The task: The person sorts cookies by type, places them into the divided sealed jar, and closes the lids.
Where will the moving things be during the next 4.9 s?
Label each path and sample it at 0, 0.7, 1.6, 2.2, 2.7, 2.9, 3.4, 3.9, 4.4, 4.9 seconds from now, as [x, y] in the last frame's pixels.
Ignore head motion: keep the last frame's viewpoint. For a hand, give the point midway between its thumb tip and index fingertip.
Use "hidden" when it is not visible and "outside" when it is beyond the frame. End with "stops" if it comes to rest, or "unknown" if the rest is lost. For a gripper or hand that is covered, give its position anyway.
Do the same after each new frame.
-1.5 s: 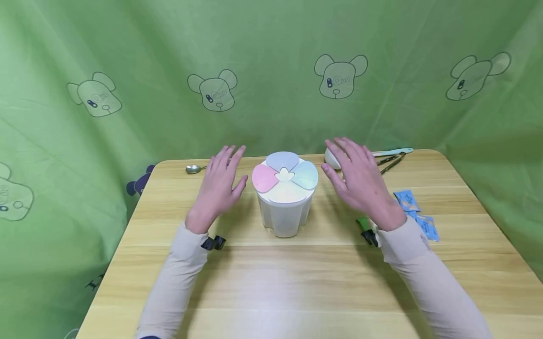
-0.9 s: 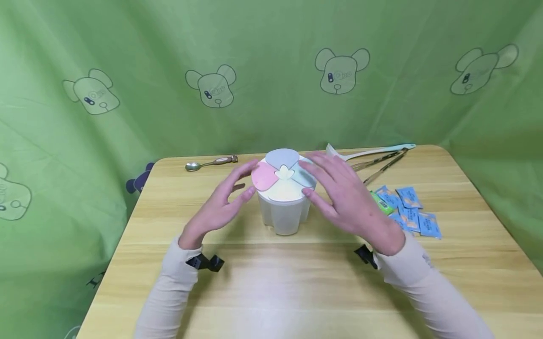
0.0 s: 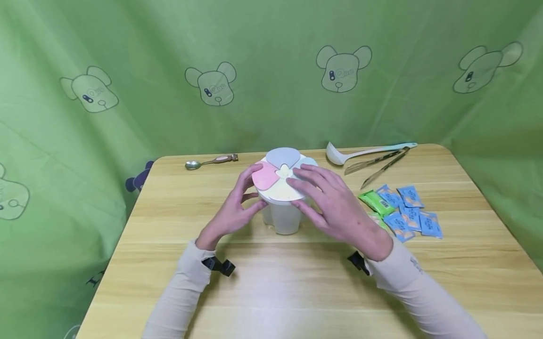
cream flip lid: [283, 189] [286, 176] [288, 170] stops
right hand: [302, 191] [310, 175] [322, 162] [348, 172] [365, 188] [371, 195] [380, 209] [380, 216] stops

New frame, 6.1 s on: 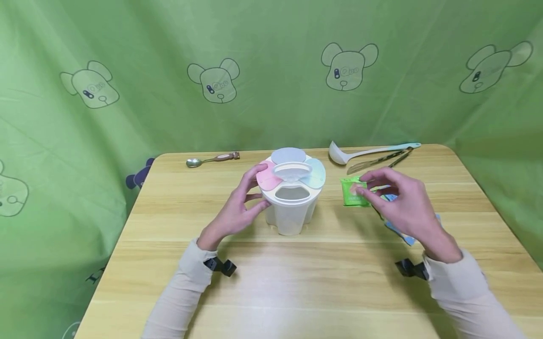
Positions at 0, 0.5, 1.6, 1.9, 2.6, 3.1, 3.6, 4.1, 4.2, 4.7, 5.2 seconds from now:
green cookie packet: [356, 191] [339, 180] [294, 182] [297, 184] [292, 218] stops
right hand: [370, 187] [359, 180] [317, 182] [320, 184] [339, 178] [362, 171] [382, 168] [387, 179] [386, 182] [388, 196] [384, 199]

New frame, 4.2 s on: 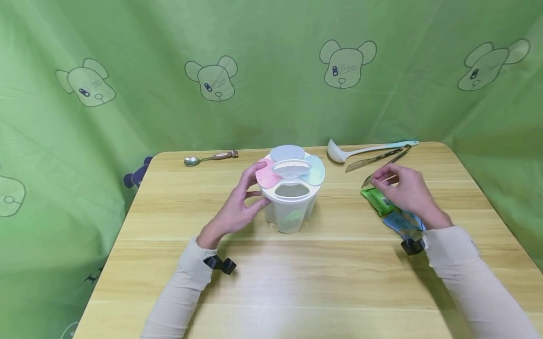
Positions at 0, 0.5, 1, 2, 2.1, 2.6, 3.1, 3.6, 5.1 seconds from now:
green cookie packet: [379, 201] [374, 200] [371, 201] [362, 212] [361, 213] [348, 196] [346, 178] [340, 170] [298, 180]
right hand: [384, 180] [386, 194] [382, 197] [371, 200] [368, 203] [361, 188] [361, 172] [358, 165] [322, 178]

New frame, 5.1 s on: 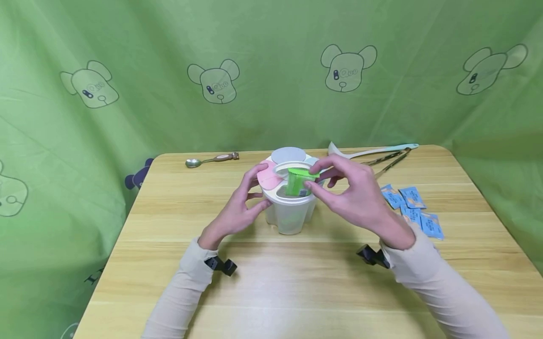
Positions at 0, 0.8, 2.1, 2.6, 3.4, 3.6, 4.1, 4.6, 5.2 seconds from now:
cream flip lid: [291, 167] [291, 167] [293, 170] [292, 183] [289, 191] [289, 190] [291, 189] [279, 186] [274, 178]
mint blue flip lid: [313, 164] [313, 164] [313, 164] [313, 164] [313, 164] [313, 164] [314, 175] [312, 189] [295, 195]
green cookie packet: [300, 182] [291, 216] hidden hidden hidden hidden hidden hidden hidden
right hand: [323, 180] [347, 177] [322, 165] [316, 181] [316, 199] [318, 199] [329, 177] [324, 191] [306, 199]

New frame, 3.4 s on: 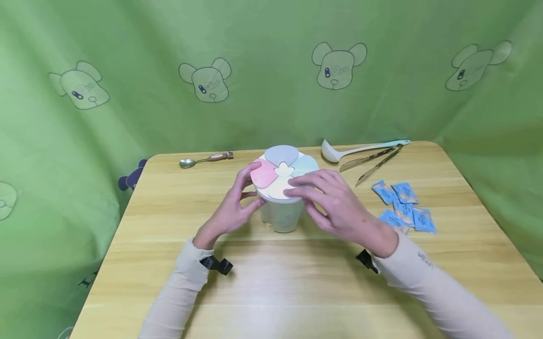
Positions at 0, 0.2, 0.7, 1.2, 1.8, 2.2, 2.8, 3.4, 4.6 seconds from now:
cream flip lid: [283, 188] [283, 188] [285, 187] [272, 184] [267, 176] stops
mint blue flip lid: [305, 168] [305, 168] [304, 172] [303, 185] [287, 192] [286, 192] [289, 180] [288, 165] [290, 168]
right hand: [309, 196] [311, 196] [322, 174] [317, 188] [299, 196] [303, 197] [305, 180] [304, 156] [362, 160]

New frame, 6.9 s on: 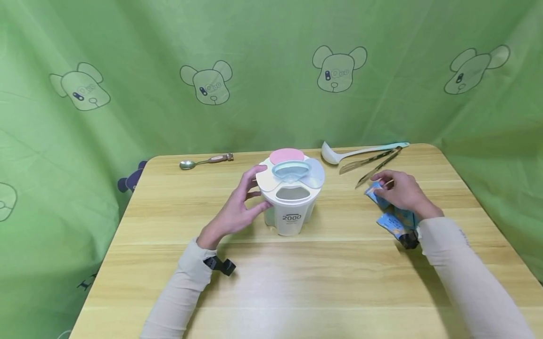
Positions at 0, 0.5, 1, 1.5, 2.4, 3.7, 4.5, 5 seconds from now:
blue cookie packet: [378, 194] [370, 189] [357, 182] [340, 170] [296, 182] [290, 224] stops
right hand: [385, 185] [378, 180] [367, 175] [355, 166] [319, 181] [382, 160] [412, 164] [416, 183]

